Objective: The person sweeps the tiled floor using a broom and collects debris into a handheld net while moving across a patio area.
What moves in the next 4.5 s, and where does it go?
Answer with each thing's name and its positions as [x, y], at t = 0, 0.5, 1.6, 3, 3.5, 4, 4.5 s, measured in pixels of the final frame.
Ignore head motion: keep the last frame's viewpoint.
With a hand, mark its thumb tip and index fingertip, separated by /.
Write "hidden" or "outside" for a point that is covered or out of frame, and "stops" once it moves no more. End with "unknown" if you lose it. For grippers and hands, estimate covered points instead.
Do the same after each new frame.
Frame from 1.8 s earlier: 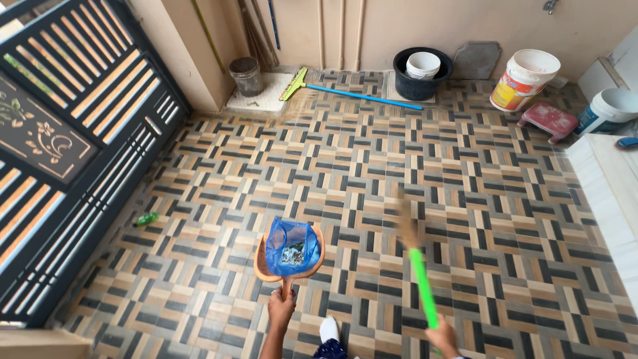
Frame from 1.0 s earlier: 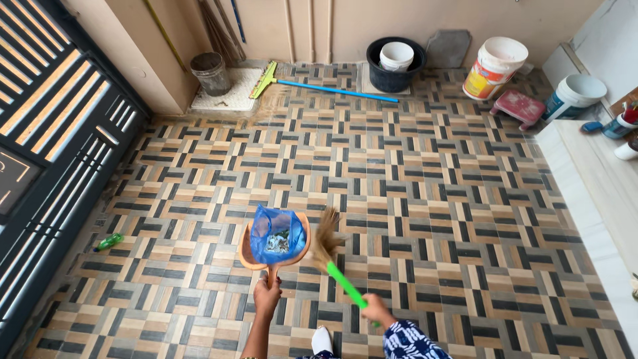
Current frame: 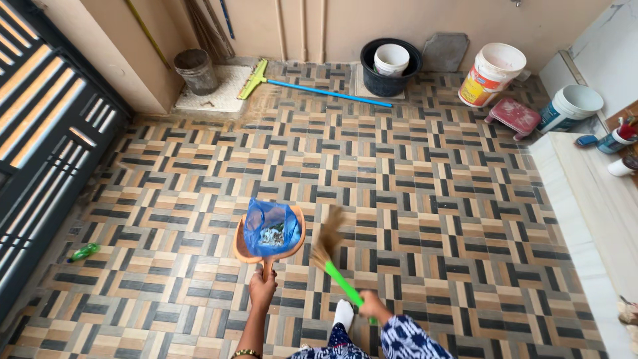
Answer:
grass broom with green handle: [334, 270] [447, 232] [384, 210] [397, 192] [305, 183] [384, 136] [329, 149]
orange dustpan with blue bag of debris: [270, 234] [287, 214] [288, 215] [250, 175] [245, 161] [257, 144] [254, 146]
left hand: [274, 268]/[268, 266] [291, 245]/[283, 241] [296, 246]/[289, 245] [257, 201]/[251, 202] [258, 182]/[257, 183] [270, 165]/[268, 167] [269, 165]/[267, 165]
right hand: [358, 310]/[354, 295] [446, 293]/[454, 279] [410, 261]/[410, 245] [387, 215]/[393, 216] [332, 201]/[328, 198] [383, 165]/[386, 162] [347, 170]/[346, 166]

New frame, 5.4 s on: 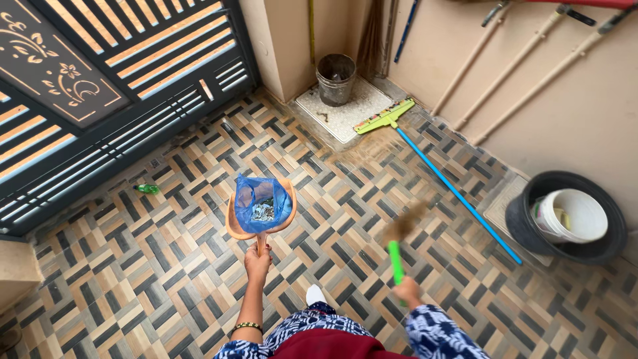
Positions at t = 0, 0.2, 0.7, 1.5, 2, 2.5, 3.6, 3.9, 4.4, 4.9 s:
grass broom with green handle: [395, 249] [336, 233] [345, 206] [320, 229] [263, 239] [279, 272] [250, 273] [216, 332] [303, 319] [221, 345]
orange dustpan with blue bag of debris: [261, 208] [256, 206] [221, 246] [232, 348] outside outside outside outside outside outside
left hand: [268, 242]/[266, 240] [264, 239]/[262, 237] [246, 273]/[244, 271] [276, 346]/[273, 347] outside outside outside outside outside outside
right hand: [391, 285]/[397, 279] [354, 274]/[355, 262] [360, 245]/[359, 237] [346, 247]/[344, 244] [322, 239]/[303, 230] [315, 270]/[314, 266] [265, 244]/[266, 242] [261, 263]/[248, 276] [298, 260]/[298, 276] [274, 291]/[262, 302]

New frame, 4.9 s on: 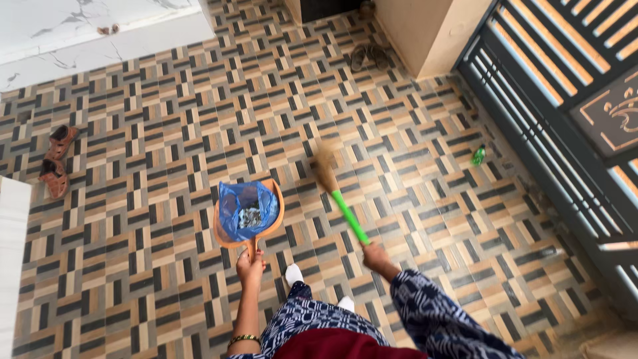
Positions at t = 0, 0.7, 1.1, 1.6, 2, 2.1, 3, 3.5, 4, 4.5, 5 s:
grass broom with green handle: [338, 198] [320, 229] [305, 187] [262, 243] [326, 191] [321, 176] [316, 180] [243, 182] [293, 165] [218, 135] [251, 142]
orange dustpan with blue bag of debris: [248, 213] [236, 190] [213, 195] [209, 190] [200, 195] [198, 200] [207, 182] [187, 176] [165, 154] [159, 130] [174, 111]
left hand: [259, 248]/[260, 246] [246, 222]/[247, 221] [224, 225]/[227, 225] [220, 222]/[223, 222] [215, 226]/[216, 226] [213, 230]/[215, 230] [220, 209]/[223, 210] [201, 203]/[204, 204] [179, 182]/[182, 183] [169, 158]/[172, 159] [178, 146]/[178, 144]
right hand: [365, 255]/[358, 240] [356, 256]/[347, 250] [331, 243]/[327, 230] [310, 259]/[304, 255] [340, 222]/[338, 218] [326, 214]/[327, 210] [327, 205]/[327, 205] [274, 212]/[268, 206] [304, 193]/[304, 190] [243, 179]/[241, 171] [262, 166]/[261, 165]

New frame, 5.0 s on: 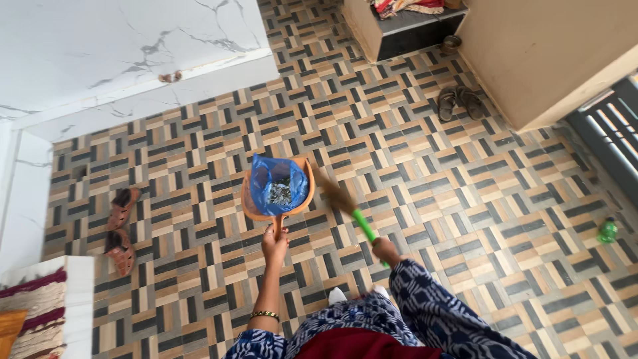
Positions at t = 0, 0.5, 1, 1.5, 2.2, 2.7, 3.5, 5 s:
grass broom with green handle: [357, 215] [333, 177] [335, 189] [444, 148] [425, 179] [459, 134] [444, 104] [412, 76]
orange dustpan with blue bag of debris: [278, 188] [280, 195] [285, 168] [310, 135] [350, 107] [355, 80] [365, 69] [337, 69]
left hand: [284, 229]/[284, 226] [285, 231]/[287, 232] [292, 202]/[292, 201] [315, 168]/[313, 165] [349, 143]/[349, 142] [354, 113]/[352, 109] [360, 96]/[360, 91] [336, 93]/[336, 92]
right hand: [374, 246]/[369, 243] [350, 226]/[348, 211] [357, 211]/[350, 208] [424, 171]/[429, 171] [446, 216]/[440, 211] [442, 181]/[443, 185] [429, 121]/[432, 125] [405, 95]/[406, 97]

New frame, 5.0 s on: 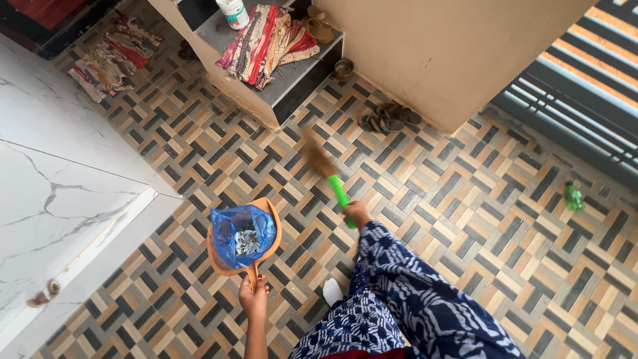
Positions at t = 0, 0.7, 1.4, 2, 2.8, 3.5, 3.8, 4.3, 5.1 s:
grass broom with green handle: [334, 181] [390, 196] [452, 193] [421, 200] [453, 217] [393, 220] [419, 246] [350, 327] [384, 319]
orange dustpan with blue bag of debris: [244, 237] [297, 195] [336, 162] [392, 118] [419, 116] [408, 124] [395, 128] [402, 147] [392, 142]
left hand: [260, 274]/[259, 269] [304, 236]/[303, 231] [338, 202]/[336, 197] [382, 158]/[380, 154] [405, 153]/[405, 146] [377, 144]/[378, 139] [362, 147]/[366, 142] [366, 163]/[369, 160] [356, 159]/[359, 155]
right hand: [339, 211]/[340, 209] [392, 260]/[395, 244] [454, 233]/[450, 227] [452, 247]/[443, 237] [480, 278]/[471, 265] [405, 290]/[401, 275] [377, 311]/[397, 305] [309, 329]/[313, 336] [326, 306]/[335, 312]

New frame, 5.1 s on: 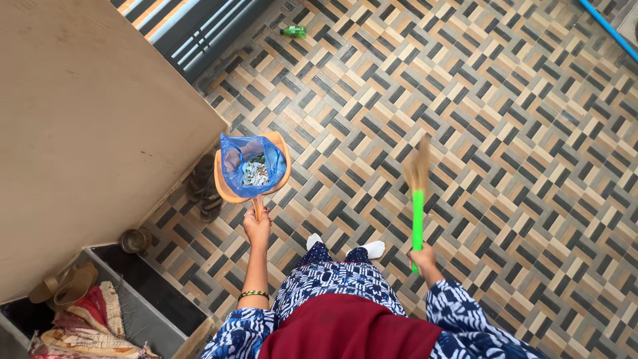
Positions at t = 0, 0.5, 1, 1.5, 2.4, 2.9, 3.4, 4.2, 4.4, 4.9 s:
grass broom with green handle: [418, 199] [332, 182] [407, 166] [365, 164] [411, 134] [408, 93] [441, 94] [451, 34] [438, 53] outside
orange dustpan with blue bag of debris: [252, 168] [252, 161] [250, 159] [255, 145] [301, 106] [294, 97] [301, 70] [310, 34] [309, 38] [314, 53]
left hand: [265, 206]/[260, 202] [266, 202]/[261, 196] [263, 197]/[258, 195] [269, 181]/[264, 178] [308, 146]/[305, 143] [302, 134]/[298, 132] [311, 105]/[309, 103] [326, 69]/[320, 68] [328, 71]/[325, 71] [342, 78]/[336, 79]
right hand: [404, 253]/[409, 244] [338, 219]/[341, 217] [395, 221]/[400, 212] [366, 200]/[365, 196] [405, 166]/[408, 162] [420, 146]/[424, 132] [432, 124]/[434, 125] [451, 72]/[451, 69] [441, 81]/[442, 80] [456, 15]/[444, 1]

